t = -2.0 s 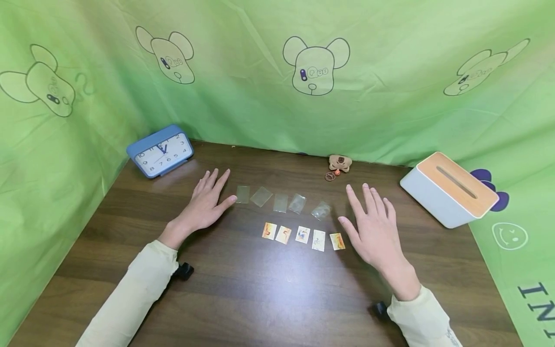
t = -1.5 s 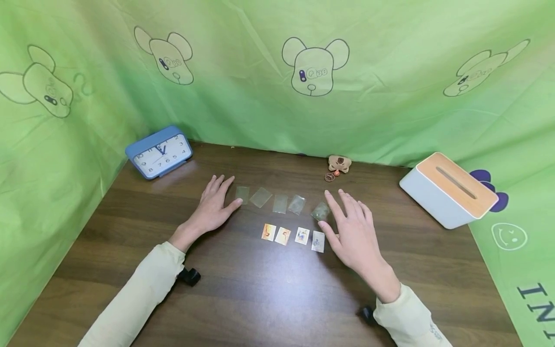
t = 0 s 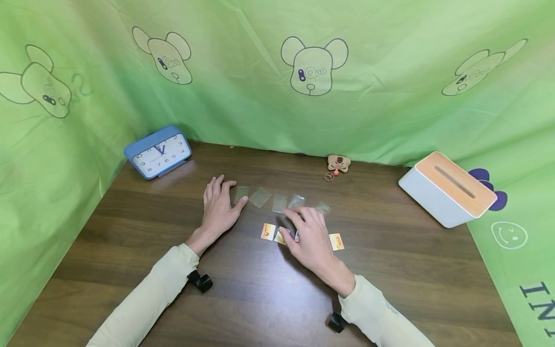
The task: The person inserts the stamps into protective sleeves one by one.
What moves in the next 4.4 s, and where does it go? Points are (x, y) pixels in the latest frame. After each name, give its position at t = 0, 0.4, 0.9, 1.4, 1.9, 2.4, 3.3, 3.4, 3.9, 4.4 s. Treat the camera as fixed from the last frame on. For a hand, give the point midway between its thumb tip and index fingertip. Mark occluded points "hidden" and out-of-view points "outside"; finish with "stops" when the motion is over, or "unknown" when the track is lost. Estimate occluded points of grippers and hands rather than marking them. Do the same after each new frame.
right hand: (285, 221) (278, 226) (275, 233) stops

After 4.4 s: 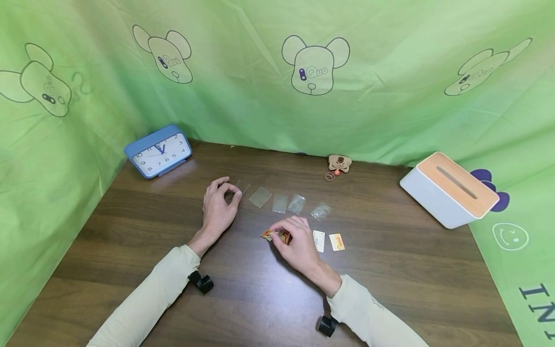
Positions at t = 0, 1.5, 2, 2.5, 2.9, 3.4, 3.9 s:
orange and yellow stamp: (268, 235) (277, 224) (279, 222) (282, 218) (284, 216) stops
clear plastic sleeve: (242, 189) (250, 192) (257, 197) (263, 204) (268, 209) stops
left hand: (242, 195) (251, 198) (257, 201) (264, 209) (268, 213) (269, 216) (270, 217)
right hand: (273, 234) (284, 223) (287, 222) (290, 219) (292, 217) stops

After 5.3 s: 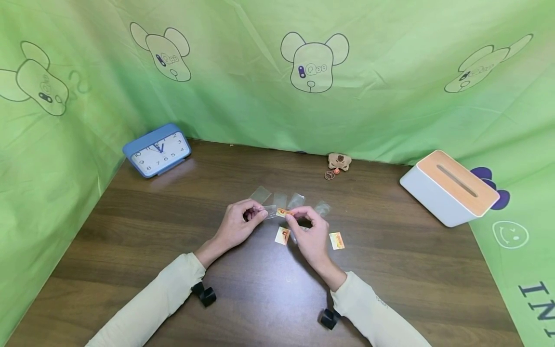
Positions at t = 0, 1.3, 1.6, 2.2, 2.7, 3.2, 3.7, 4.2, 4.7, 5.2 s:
clear plastic sleeve: (270, 211) (271, 213) (270, 213) (273, 215) (275, 221) (276, 226) (277, 225) stops
left hand: (268, 215) (270, 218) (270, 217) (272, 220) (276, 225) (279, 230) (276, 223) stops

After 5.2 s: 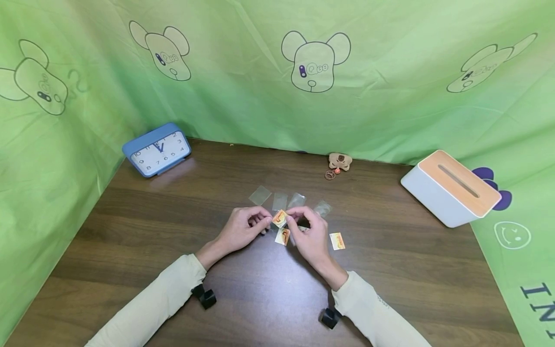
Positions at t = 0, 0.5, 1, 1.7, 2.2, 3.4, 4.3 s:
orange and yellow stamp: (280, 218) (279, 219) (278, 220) (276, 222) (278, 223) (258, 203) (240, 192)
clear plastic sleeve: (277, 222) (276, 222) (276, 222) (275, 224) (276, 224) (257, 205) (240, 193)
left hand: (275, 222) (276, 222) (276, 221) (276, 222) (277, 224) (254, 204) (236, 193)
right hand: (290, 217) (288, 218) (288, 217) (285, 221) (285, 220) (293, 223) (287, 237)

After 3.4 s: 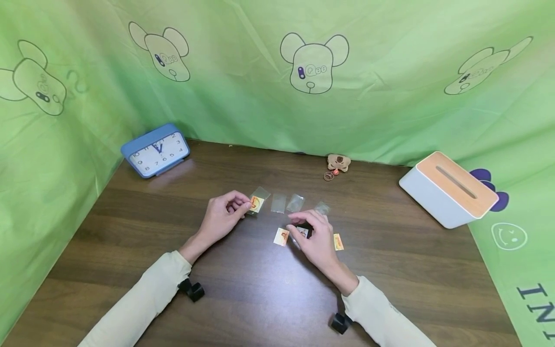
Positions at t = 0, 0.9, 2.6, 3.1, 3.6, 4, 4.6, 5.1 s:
orange and yellow stamp: (257, 203) (239, 193) (234, 197) stops
clear plastic sleeve: (256, 205) (239, 194) (234, 199) stops
left hand: (253, 205) (235, 194) (230, 197) (230, 195) (238, 196) (248, 197) (257, 200) (258, 201)
right hand: (292, 223) (285, 238) unknown

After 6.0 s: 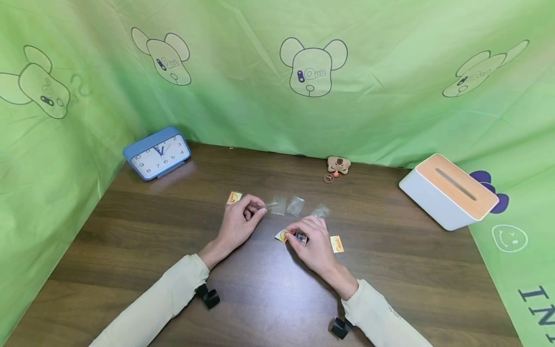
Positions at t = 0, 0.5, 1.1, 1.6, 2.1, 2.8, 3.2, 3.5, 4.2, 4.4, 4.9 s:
cream and orange stamp: (283, 235) (282, 233) (283, 231) (283, 231) (287, 227) (288, 224) (287, 225) (287, 226) (285, 227) (285, 225) (283, 218)
clear plastic sleeve: (269, 205) (270, 211) (271, 214) (275, 222) (275, 222) (278, 223) (279, 223) (279, 225) (281, 227) (282, 226) (281, 220)
left hand: (268, 209) (269, 208) (271, 213) (275, 221) (276, 221) (278, 225) stops
right hand: (289, 235) (290, 234) (291, 232) (291, 231) (296, 229) (299, 228) (297, 228) (297, 228) (294, 229) (293, 226) (297, 221)

